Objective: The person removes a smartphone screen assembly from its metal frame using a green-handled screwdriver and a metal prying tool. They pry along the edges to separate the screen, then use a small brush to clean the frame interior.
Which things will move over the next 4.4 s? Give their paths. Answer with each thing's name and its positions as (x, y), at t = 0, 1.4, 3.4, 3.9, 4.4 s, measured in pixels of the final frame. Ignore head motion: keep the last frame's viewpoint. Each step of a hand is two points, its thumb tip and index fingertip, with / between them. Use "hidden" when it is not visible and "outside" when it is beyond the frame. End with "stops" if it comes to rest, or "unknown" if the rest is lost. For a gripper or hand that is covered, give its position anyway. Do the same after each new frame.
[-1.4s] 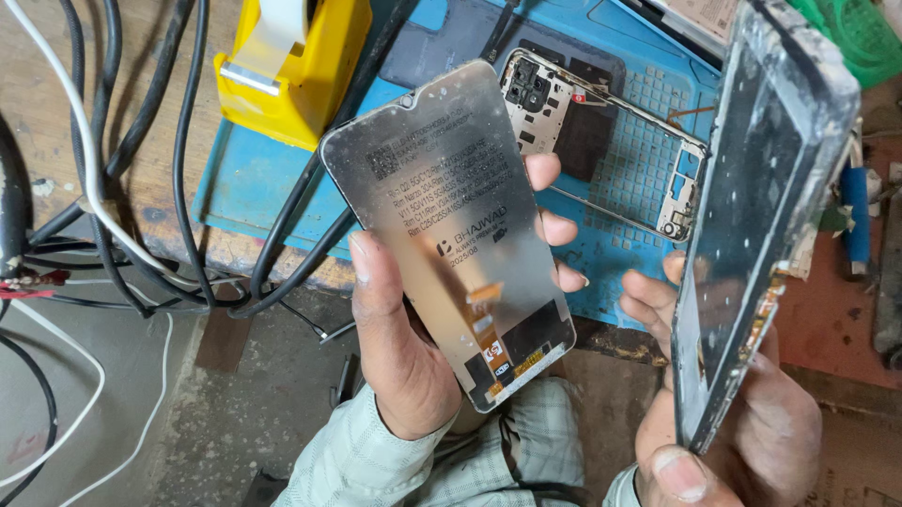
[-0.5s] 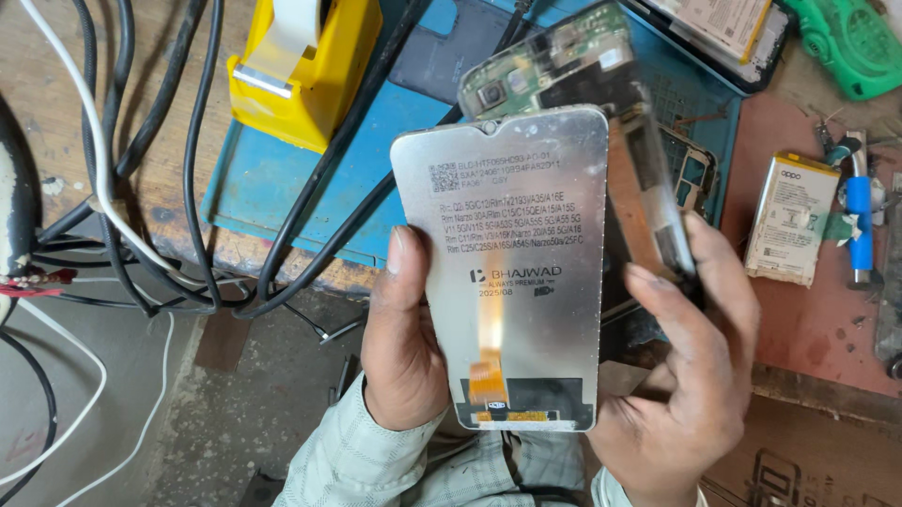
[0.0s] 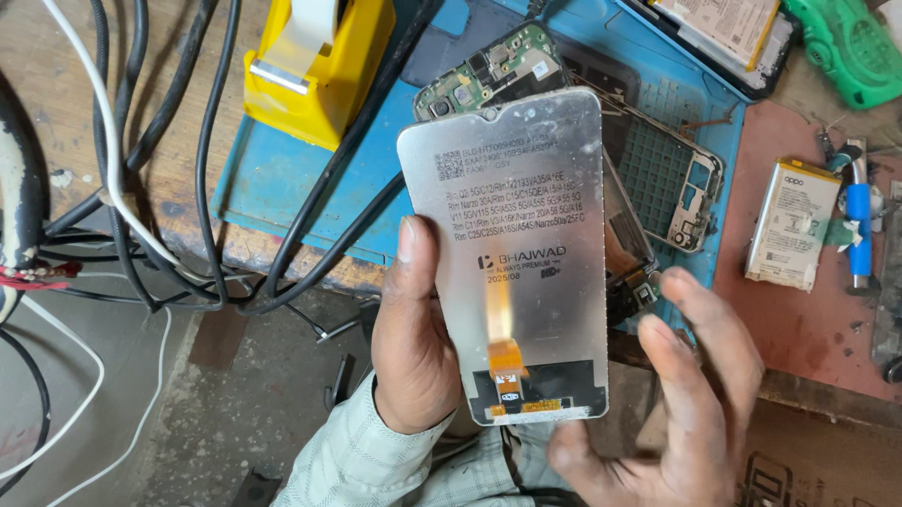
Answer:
phone chassis with circuit board and black pad: (528, 77) (528, 77) (552, 183) (553, 180) (502, 217)
left hand: (407, 219)/(506, 182) (419, 226)/(513, 199) (431, 204)/(429, 111) (458, 211)/(428, 113) (503, 226)/(513, 135)
right hand: (557, 394)/(657, 323) (600, 422)/(633, 337) unknown

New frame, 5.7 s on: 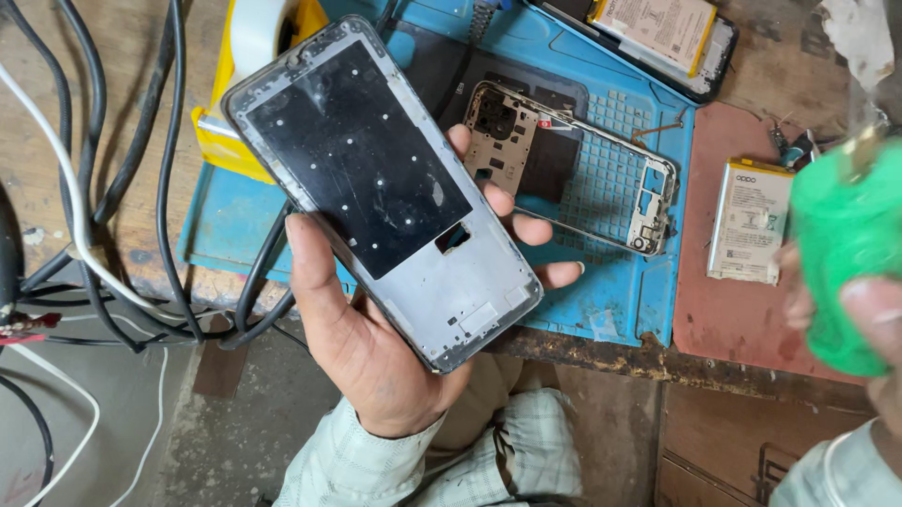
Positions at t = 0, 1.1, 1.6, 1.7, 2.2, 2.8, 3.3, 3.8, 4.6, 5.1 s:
phone chassis with circuit board and black pad: (383, 194) (363, 169) (363, 171) (359, 174) (350, 173) (349, 176) (351, 176) (363, 180) (381, 189) (391, 186)
green-handled rotary tool: (848, 261) (707, 366) (707, 362) (705, 362) (704, 361) (708, 363) (703, 356) stops
left hand: (283, 229)/(455, 153) (262, 246)/(448, 149) (264, 254)/(452, 151) (263, 259)/(452, 153) (260, 262)/(447, 156) (264, 257)/(433, 149) (271, 270)/(448, 158) (280, 266)/(461, 165) (279, 251)/(475, 179) (300, 254)/(477, 178)
right hand: (797, 303)/(794, 228) (706, 402)/(721, 332) (701, 400)/(720, 334) (701, 397)/(719, 331) (700, 404)/(718, 331) (702, 414)/(703, 329) (707, 415)/(709, 326) (704, 404)/(713, 331) (701, 417)/(699, 333) (703, 409)/(706, 332)

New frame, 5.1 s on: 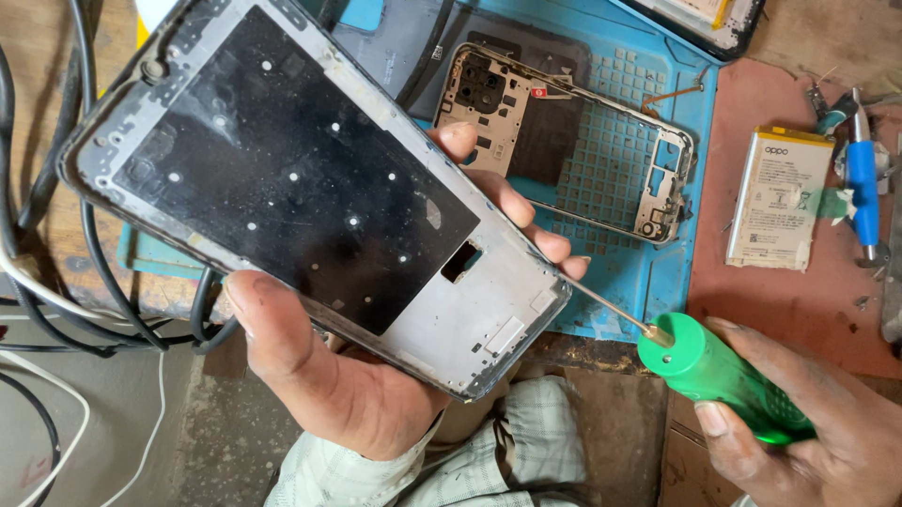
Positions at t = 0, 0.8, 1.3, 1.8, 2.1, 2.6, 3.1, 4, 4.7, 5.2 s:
phone chassis with circuit board and black pad: (328, 201) (341, 211) (349, 215) (355, 215) (335, 246) (327, 247) (347, 239) (342, 247) (330, 260) (369, 270)
left hand: (209, 301)/(444, 182) (233, 308)/(457, 196) (252, 311)/(452, 191) (272, 287)/(460, 169) (251, 337)/(444, 199) (235, 332)/(450, 197) (265, 316)/(456, 186) (245, 329)/(451, 219) (220, 331)/(441, 223) (190, 379)/(428, 213)

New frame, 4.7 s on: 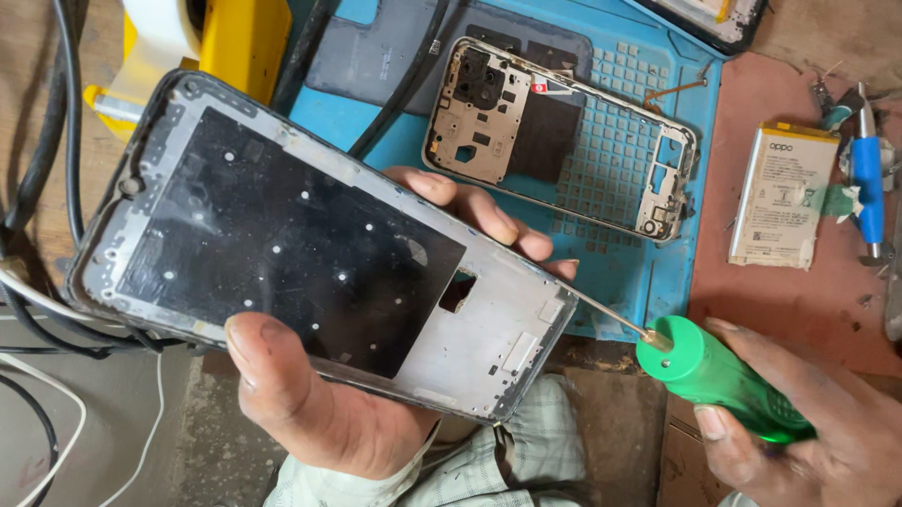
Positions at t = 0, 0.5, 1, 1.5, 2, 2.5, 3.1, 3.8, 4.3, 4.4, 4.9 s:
phone chassis with circuit board and black pad: (327, 259) (367, 269) (383, 273) (407, 279) (407, 281) (410, 280) (426, 278) (453, 302) (459, 303) (453, 304) (440, 304)
left hand: (211, 334)/(442, 219) (181, 384)/(429, 209) (257, 372)/(469, 203) (305, 375)/(505, 208) (294, 382)/(509, 216) (297, 371)/(503, 211) (356, 383)/(541, 225) (549, 420)/(554, 239) (550, 436)/(553, 231) (562, 432)/(544, 222) (541, 424)/(552, 241)

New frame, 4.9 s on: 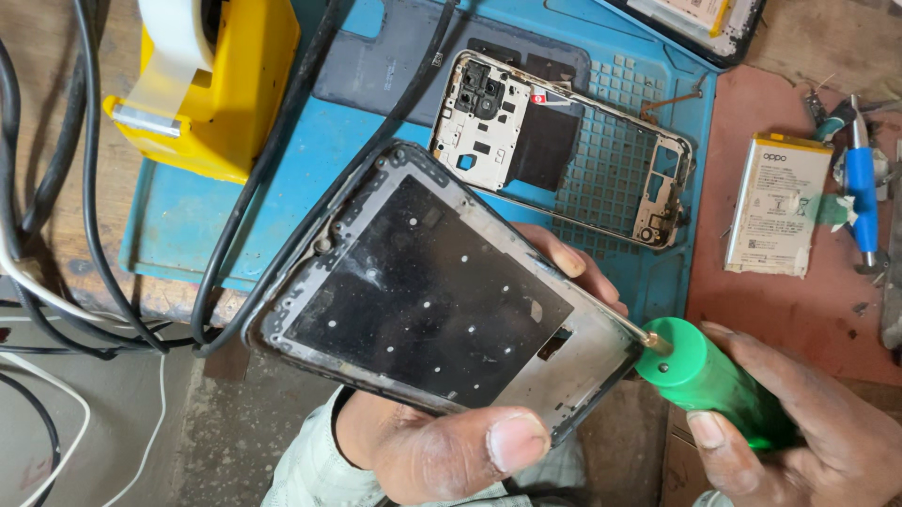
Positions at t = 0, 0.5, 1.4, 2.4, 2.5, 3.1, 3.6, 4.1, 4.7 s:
phone chassis with circuit board and black pad: (444, 303) (439, 302) (460, 306) (466, 318) (460, 307) (434, 303) (435, 301) (443, 305) (455, 312)
green-handled rotary tool: (709, 382) (709, 378) (708, 379) (735, 354) (722, 359) (698, 369) stops
left hand: (543, 418)/(552, 242) (533, 407)/(552, 253) (549, 403)/(571, 269) (532, 429)/(557, 225) (509, 422)/(540, 202) (256, 336)/(519, 188) (264, 337)/(496, 172) (231, 332)/(485, 189) (278, 323)/(526, 206)
right hand: (705, 412)/(722, 333) (704, 414)/(726, 334) (706, 412)/(729, 334) (744, 382)/(750, 321) (735, 389)/(742, 328) (692, 386)/(720, 321) (696, 388)/(726, 320) (689, 387)/(714, 317) (689, 386)/(714, 317)

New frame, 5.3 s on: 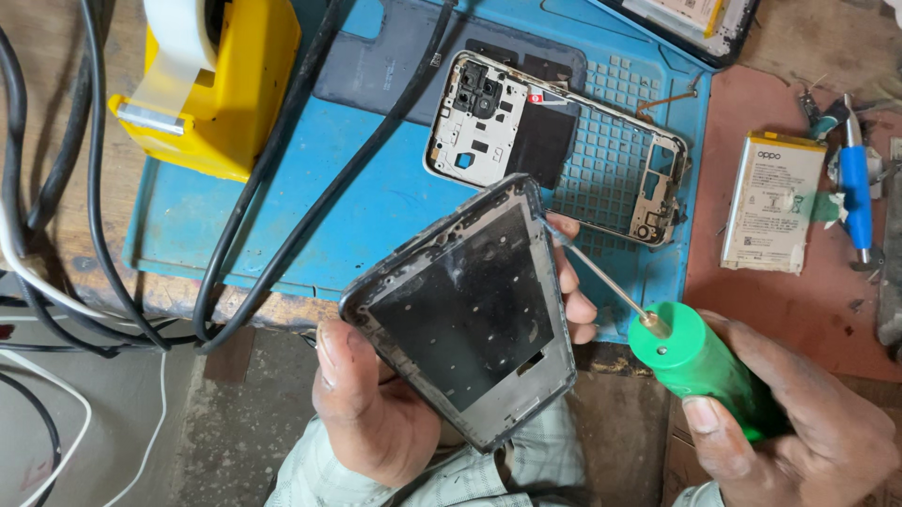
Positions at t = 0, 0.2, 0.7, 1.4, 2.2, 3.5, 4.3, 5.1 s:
phone chassis with circuit board and black pad: (468, 315) (472, 320) (484, 324) (487, 329) (425, 298) (443, 310) (452, 360) (401, 397)
left hand: (310, 325)/(526, 218) (328, 322)/(533, 226) (353, 334)/(547, 233) (353, 323)/(550, 237) (198, 328)/(474, 219) (264, 336)/(482, 191) (314, 340)/(498, 169) (257, 351)/(530, 228)
right hand: (699, 389)/(719, 321) (704, 391)/(718, 323) (709, 387)/(713, 318) (706, 389)/(705, 325) (684, 399)/(701, 321) (691, 400)/(700, 316) (696, 390)/(714, 324) (686, 405)/(718, 332)

